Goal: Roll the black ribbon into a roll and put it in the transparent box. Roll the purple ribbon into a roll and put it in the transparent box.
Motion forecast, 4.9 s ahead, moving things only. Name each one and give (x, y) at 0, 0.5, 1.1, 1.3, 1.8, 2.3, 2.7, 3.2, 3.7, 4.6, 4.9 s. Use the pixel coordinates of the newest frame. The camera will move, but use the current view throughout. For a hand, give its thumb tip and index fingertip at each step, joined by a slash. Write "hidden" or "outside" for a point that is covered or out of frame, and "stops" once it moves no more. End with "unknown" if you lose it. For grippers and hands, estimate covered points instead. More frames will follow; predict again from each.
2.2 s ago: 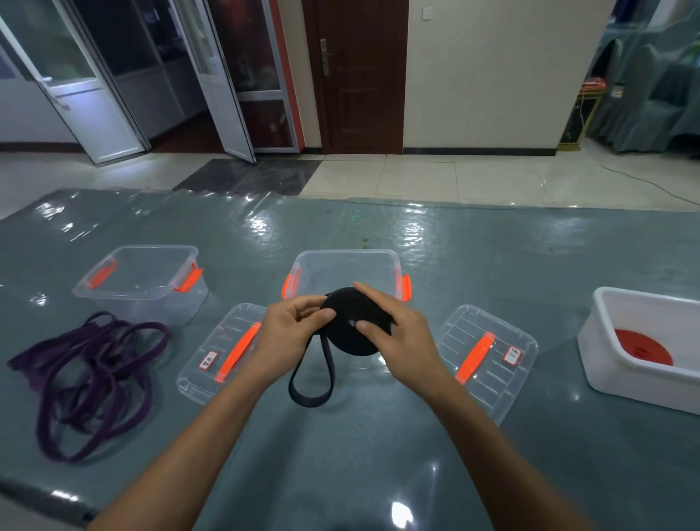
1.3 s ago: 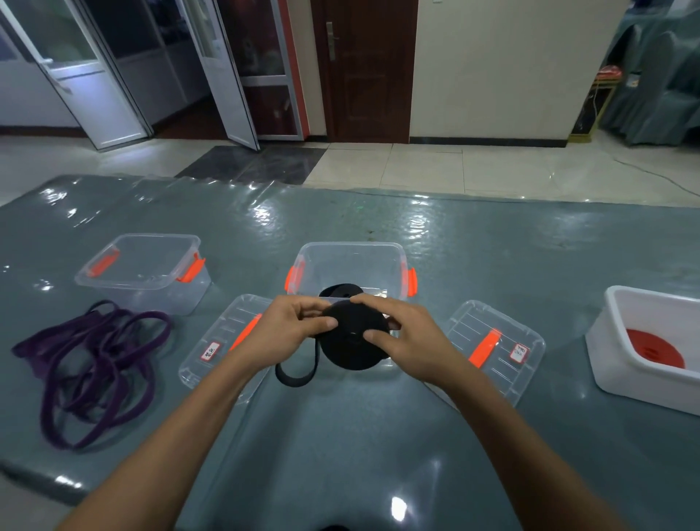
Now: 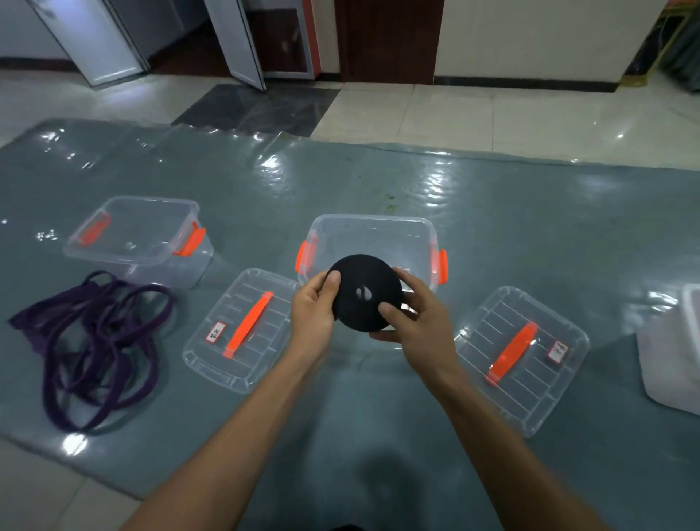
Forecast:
black ribbon: (364, 292) (369, 252) (367, 264) (365, 269) (367, 270) (359, 270) stops
purple ribbon: (104, 339) (104, 339) (104, 339) (104, 339) (104, 339) (104, 339) (104, 339) (104, 339) (112, 324) (56, 259) (52, 252)
left hand: (338, 275)/(351, 272) (338, 238)/(341, 238) (345, 264)/(348, 268) (344, 269)/(345, 273) (352, 267)/(347, 269) (337, 286)/(341, 275) (197, 359)/(206, 342) (109, 363)/(118, 345) (73, 328)/(79, 313) (25, 218)/(26, 204) (47, 232)/(37, 216)
right hand: (384, 308)/(392, 269) (385, 268)/(391, 236) (382, 277)/(384, 259) (382, 275)/(381, 258) (383, 276)/(382, 269) (364, 283)/(357, 268) (237, 346)/(232, 332) (147, 323)/(169, 310) (131, 308)/(121, 301) (20, 190)/outside (20, 202)/outside

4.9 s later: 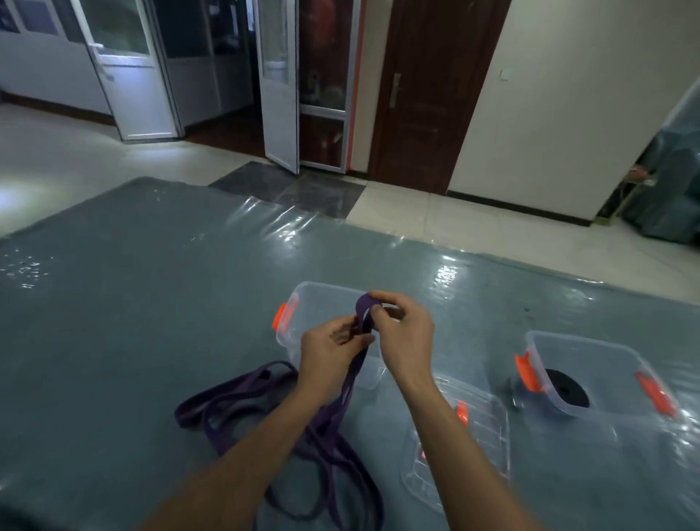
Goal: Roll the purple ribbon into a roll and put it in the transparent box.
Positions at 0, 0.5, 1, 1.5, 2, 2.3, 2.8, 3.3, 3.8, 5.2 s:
purple ribbon: (358, 356) (360, 330) (360, 329) (358, 328) (349, 335) (351, 335) (354, 334) (349, 347) (358, 350) (349, 358)
left hand: (371, 337)/(369, 320) (362, 337)/(365, 317) (362, 332)/(361, 309) (360, 336)/(363, 321) (338, 347)/(347, 340) (354, 342)/(354, 329) (356, 339)/(360, 326) (347, 356)/(349, 354) (355, 360)/(362, 344) (343, 358)/(352, 346)
right hand: (376, 307)/(368, 294) (380, 309)/(372, 298) (382, 309)/(375, 296) (369, 316)/(363, 304) (365, 339)/(359, 325) (372, 323)/(376, 323) (357, 333)/(351, 341) (349, 356)/(344, 345) (365, 357)/(360, 348) (352, 364)/(345, 352)

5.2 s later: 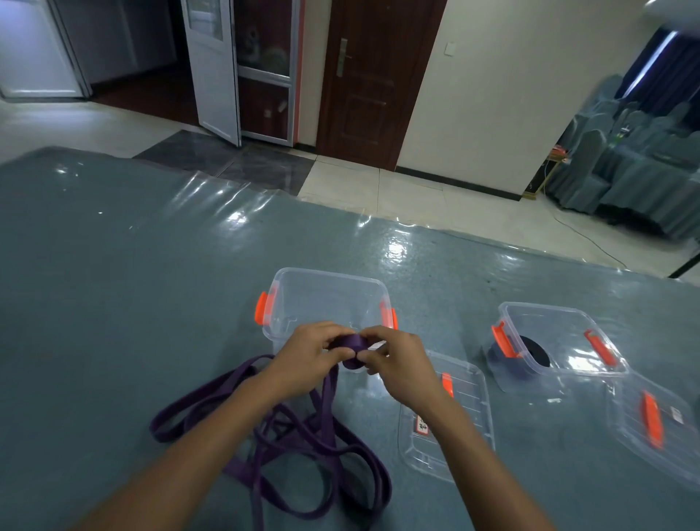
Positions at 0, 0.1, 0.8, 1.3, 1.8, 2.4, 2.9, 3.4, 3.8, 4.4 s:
purple ribbon: (352, 348) (355, 342) (348, 347) (362, 317) (366, 310) (389, 266) (368, 317) (369, 322) (360, 333) (358, 333)
left hand: (352, 350)/(360, 337) (352, 343)/(355, 323) (345, 351)/(351, 331) (357, 323)/(357, 299) (362, 314)/(367, 294) (381, 282)/(375, 262) (359, 320)/(368, 305) (356, 327)/(358, 306) (350, 330)/(358, 311) (349, 334)/(358, 314)
right hand: (361, 355)/(353, 343) (367, 348)/(361, 339) (353, 354)/(352, 338) (373, 327)/(368, 312) (371, 316)/(368, 298) (397, 274)/(403, 254) (373, 319)/(381, 286) (379, 325)/(377, 308) (362, 343)/(361, 315) (361, 336)/(363, 308)

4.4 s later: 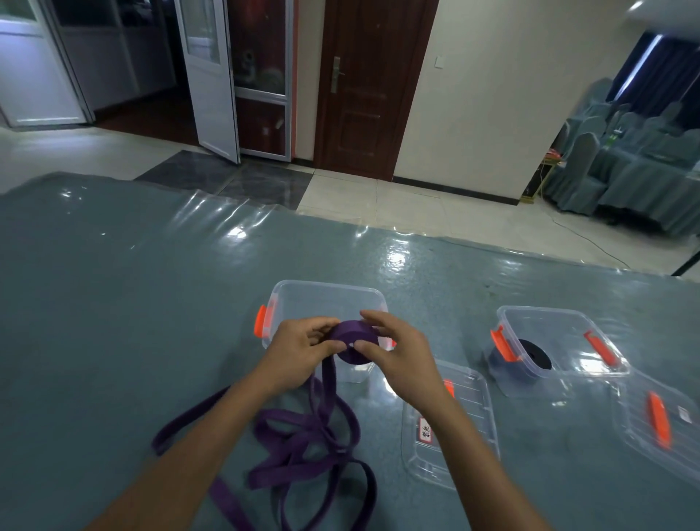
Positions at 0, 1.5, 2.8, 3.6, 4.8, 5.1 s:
purple ribbon: (353, 342) (362, 346) (358, 223) (360, 295) (356, 340) (367, 336)
left hand: (345, 343)/(352, 323) (354, 347)/(354, 322) (335, 225)/(335, 202) (345, 295)/(346, 275) (345, 341)/(351, 325) (355, 341)/(354, 317)
right hand: (356, 344)/(358, 316) (376, 344)/(373, 325) (387, 297)/(393, 292) (335, 385)/(336, 355) (365, 347)/(363, 329) (378, 343)/(379, 321)

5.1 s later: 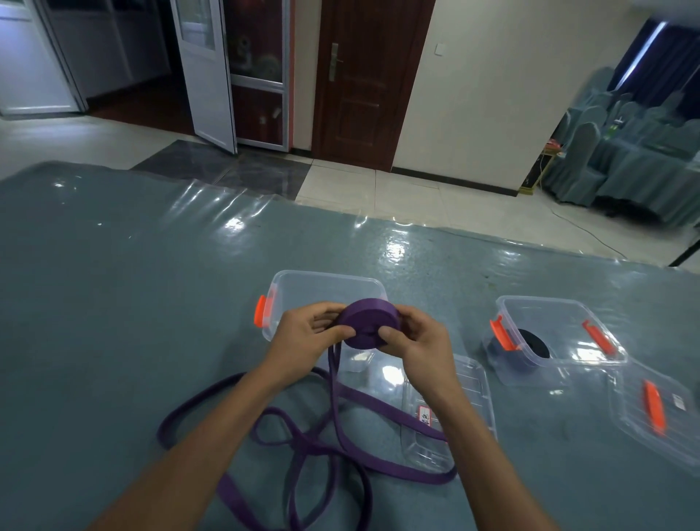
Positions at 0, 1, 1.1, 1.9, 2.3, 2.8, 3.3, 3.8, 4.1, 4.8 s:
purple ribbon: (367, 324) (364, 323) (359, 328) (364, 335) (356, 335) (353, 333) (352, 344) (345, 341) (352, 333) (357, 291)
left hand: (356, 329)/(355, 306) (350, 325)/(351, 302) (348, 328)/(350, 305) (353, 337)/(355, 313) (344, 335)/(340, 311) (343, 333)/(338, 309) (348, 344)/(345, 319) (338, 339)/(336, 314) (338, 336)/(337, 310) (338, 297)/(340, 275)
right hand: (379, 331)/(380, 310) (378, 332)/(376, 310) (370, 334)/(370, 309) (369, 343)/(368, 320) (364, 343)/(367, 322) (367, 339)/(366, 321) (363, 345)/(359, 326) (353, 347)/(350, 324) (366, 338)/(365, 318) (336, 401)/(345, 359)

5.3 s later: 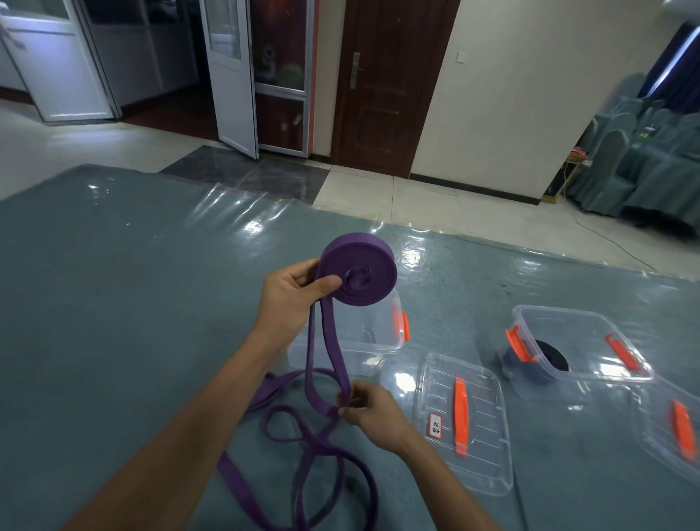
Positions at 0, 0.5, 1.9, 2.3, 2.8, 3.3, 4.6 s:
purple ribbon: (358, 270) (352, 349) (364, 331) (359, 346) (351, 327) (346, 317) (336, 334)
left hand: (337, 279)/(336, 257) (344, 349)/(347, 336) (346, 322)/(346, 297) (348, 339)/(352, 311) (338, 309)/(337, 290) (337, 300)/(338, 281) (320, 328)/(316, 330)
right hand: (342, 411)/(339, 400) (366, 355)/(373, 318) (382, 335)/(388, 308) (372, 348)/(367, 308) (368, 335)/(377, 305) (361, 321)/(367, 294) (344, 333)/(350, 327)

